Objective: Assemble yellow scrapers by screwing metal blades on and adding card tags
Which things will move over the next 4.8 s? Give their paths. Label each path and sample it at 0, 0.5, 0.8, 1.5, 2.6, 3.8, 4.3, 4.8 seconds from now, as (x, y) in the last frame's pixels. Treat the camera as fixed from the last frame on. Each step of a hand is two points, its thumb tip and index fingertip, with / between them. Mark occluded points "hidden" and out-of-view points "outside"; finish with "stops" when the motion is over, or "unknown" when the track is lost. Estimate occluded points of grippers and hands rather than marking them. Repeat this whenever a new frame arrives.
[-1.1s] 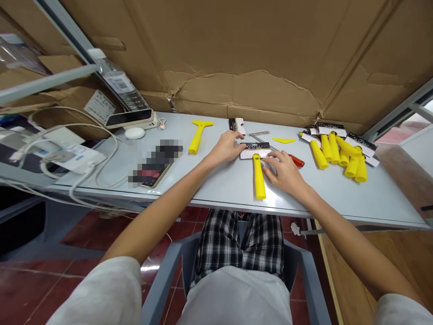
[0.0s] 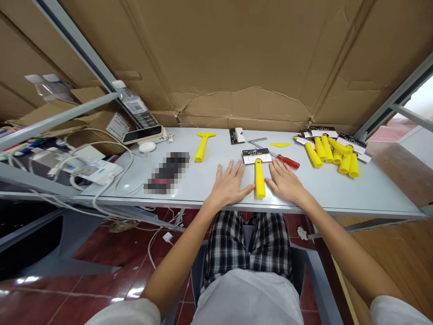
yellow scraper with card tag: (258, 172) (258, 172) (260, 172) (278, 191) (329, 140) hidden hidden hidden
yellow T-shaped scraper body: (202, 145) (202, 145) (202, 145) (202, 145) (202, 145) (202, 145) (203, 147) (211, 152)
left hand: (253, 184)/(246, 165) (253, 183)/(246, 165) (250, 180)/(247, 165) (244, 178)/(244, 166) (244, 179)/(244, 167) (237, 141)/(236, 141) (211, 140)/(204, 131) (218, 147)/(215, 130)
right hand: (266, 179)/(270, 164) (267, 179)/(270, 164) (264, 164)/(266, 162) (273, 188)/(268, 180) (322, 136)/(324, 129) (265, 153)/(267, 153) (272, 154)/(272, 154) (278, 151)/(276, 150)

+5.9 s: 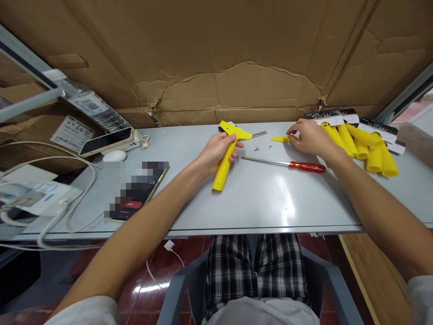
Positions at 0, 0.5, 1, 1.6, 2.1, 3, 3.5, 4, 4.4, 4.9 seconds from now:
yellow T-shaped scraper body: (227, 155) (227, 155) (223, 152) (230, 162) (231, 163) (234, 161) (232, 162) stops
metal scraper blade: (257, 135) (257, 135) (260, 137) (255, 155) (259, 149) (261, 148) (270, 142) (267, 143) (259, 141) (259, 139)
left hand: (237, 136)/(239, 138) (237, 136)/(238, 137) (235, 134)/(231, 133) (252, 143)/(242, 145) (252, 145)/(241, 149) (256, 143)/(241, 148) (255, 145)/(241, 150) (254, 148)/(246, 150) (248, 145)/(241, 147) (249, 144)/(240, 145)
right hand: (291, 136)/(288, 135) (279, 135)/(273, 132) (268, 136)/(264, 135) (261, 156)/(254, 152) (266, 145)/(263, 145) (262, 156)/(263, 154) (262, 146)/(266, 146) (263, 146)/(266, 139) (267, 137)/(282, 139) (269, 135)/(277, 134)

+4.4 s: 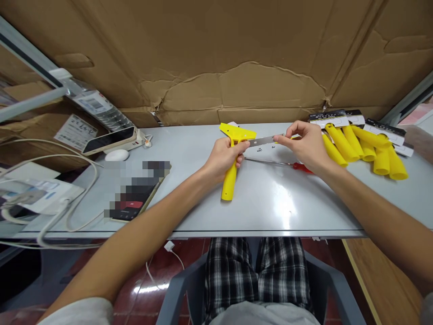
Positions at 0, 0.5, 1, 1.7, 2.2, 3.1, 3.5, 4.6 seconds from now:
yellow T-shaped scraper body: (232, 161) (232, 161) (230, 159) (235, 160) (242, 167) (240, 169) (238, 174) (237, 177)
metal scraper blade: (263, 141) (264, 139) (262, 141) (272, 120) (253, 133) (251, 134) (248, 138) (247, 139)
left hand: (251, 145)/(244, 147) (252, 144)/(243, 145) (249, 143)/(241, 144) (244, 136)/(242, 140) (257, 137)/(251, 145) (252, 135)/(250, 145) (251, 141)/(250, 146) (250, 137)/(247, 148)
right hand: (271, 138)/(286, 139) (273, 135)/(281, 134) (273, 136)/(277, 138) (282, 128)/(288, 130) (263, 142)/(269, 141) (262, 143)/(267, 143) (259, 148)/(264, 146) (256, 147)/(260, 147)

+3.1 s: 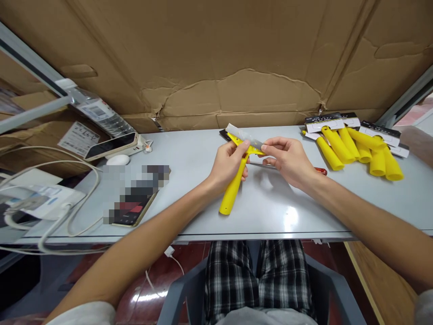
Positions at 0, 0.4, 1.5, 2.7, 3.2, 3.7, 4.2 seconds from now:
yellow T-shaped scraper body: (237, 172) (236, 177) (235, 180) (234, 181) (234, 181) (234, 181) (238, 180)
right hand: (258, 146)/(264, 146) (255, 151)/(261, 150) (253, 150)/(257, 150) (253, 149)/(255, 159) (252, 152)/(258, 158) (253, 153)/(253, 162) (258, 152)/(259, 159)

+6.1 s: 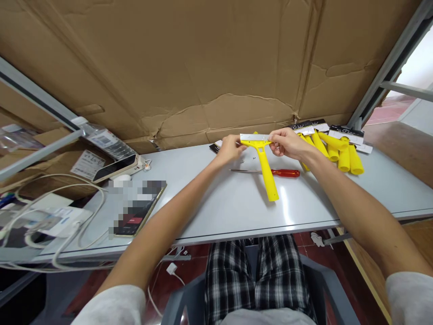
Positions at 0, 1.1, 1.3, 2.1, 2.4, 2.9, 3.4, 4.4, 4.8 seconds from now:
yellow T-shaped scraper body: (265, 164) (245, 182) (246, 182) (247, 182) (247, 181) (245, 182) (247, 182) (235, 183) (225, 183)
metal scraper blade: (255, 137) (238, 153) (238, 152) (239, 153) (237, 153) (237, 153) (238, 154) (236, 155) (233, 154)
left hand: (247, 148)/(246, 145) (223, 151)/(222, 146) (225, 151)/(224, 148) (232, 158)/(232, 156) (232, 159)/(231, 155) (230, 158)/(226, 150) (234, 161)/(234, 155) (238, 163)/(241, 164) (235, 159)/(234, 166)
right hand: (265, 141)/(272, 144) (246, 158)/(253, 162) (247, 157)/(253, 161) (249, 158)/(253, 162) (246, 158)/(249, 156) (250, 157)/(253, 153) (251, 155)/(250, 152) (242, 160)/(247, 156) (239, 162)/(246, 159)

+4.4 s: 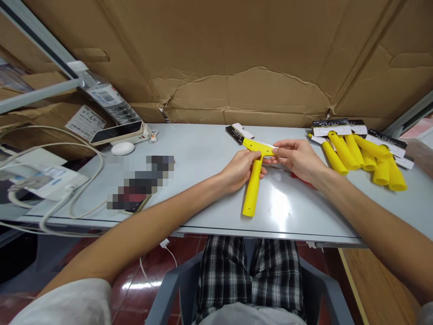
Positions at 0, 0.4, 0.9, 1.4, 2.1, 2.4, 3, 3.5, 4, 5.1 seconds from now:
yellow T-shaped scraper body: (255, 175) (245, 173) (248, 175) (248, 173) (247, 173) (247, 172) (240, 167) (233, 158) (233, 158) (240, 167)
metal scraper blade: (262, 144) (261, 141) (270, 147) (269, 145) (270, 148) (269, 146) (262, 140) (252, 132) (255, 133) (264, 142)
small yellow clamp plate: (259, 148) (258, 146) (267, 151) (267, 150) (267, 151) (267, 151) (259, 145) (250, 136) (252, 137) (260, 146)
left hand: (262, 153)/(267, 155) (260, 148)/(259, 155) (268, 155)/(265, 166) (266, 154)/(264, 165) (266, 155)/(264, 165) (266, 156)/(264, 167) (258, 150)/(256, 158) (248, 143)/(248, 148) (251, 144)/(249, 151) (259, 153)/(255, 163)
right hand: (269, 151)/(273, 147) (268, 153)/(272, 150) (269, 149)/(269, 152) (270, 146)/(271, 152) (269, 150)/(271, 157) (270, 148)/(274, 155) (290, 134)/(291, 137) (285, 152)/(276, 149) (280, 155)/(263, 151) (277, 149)/(274, 150)

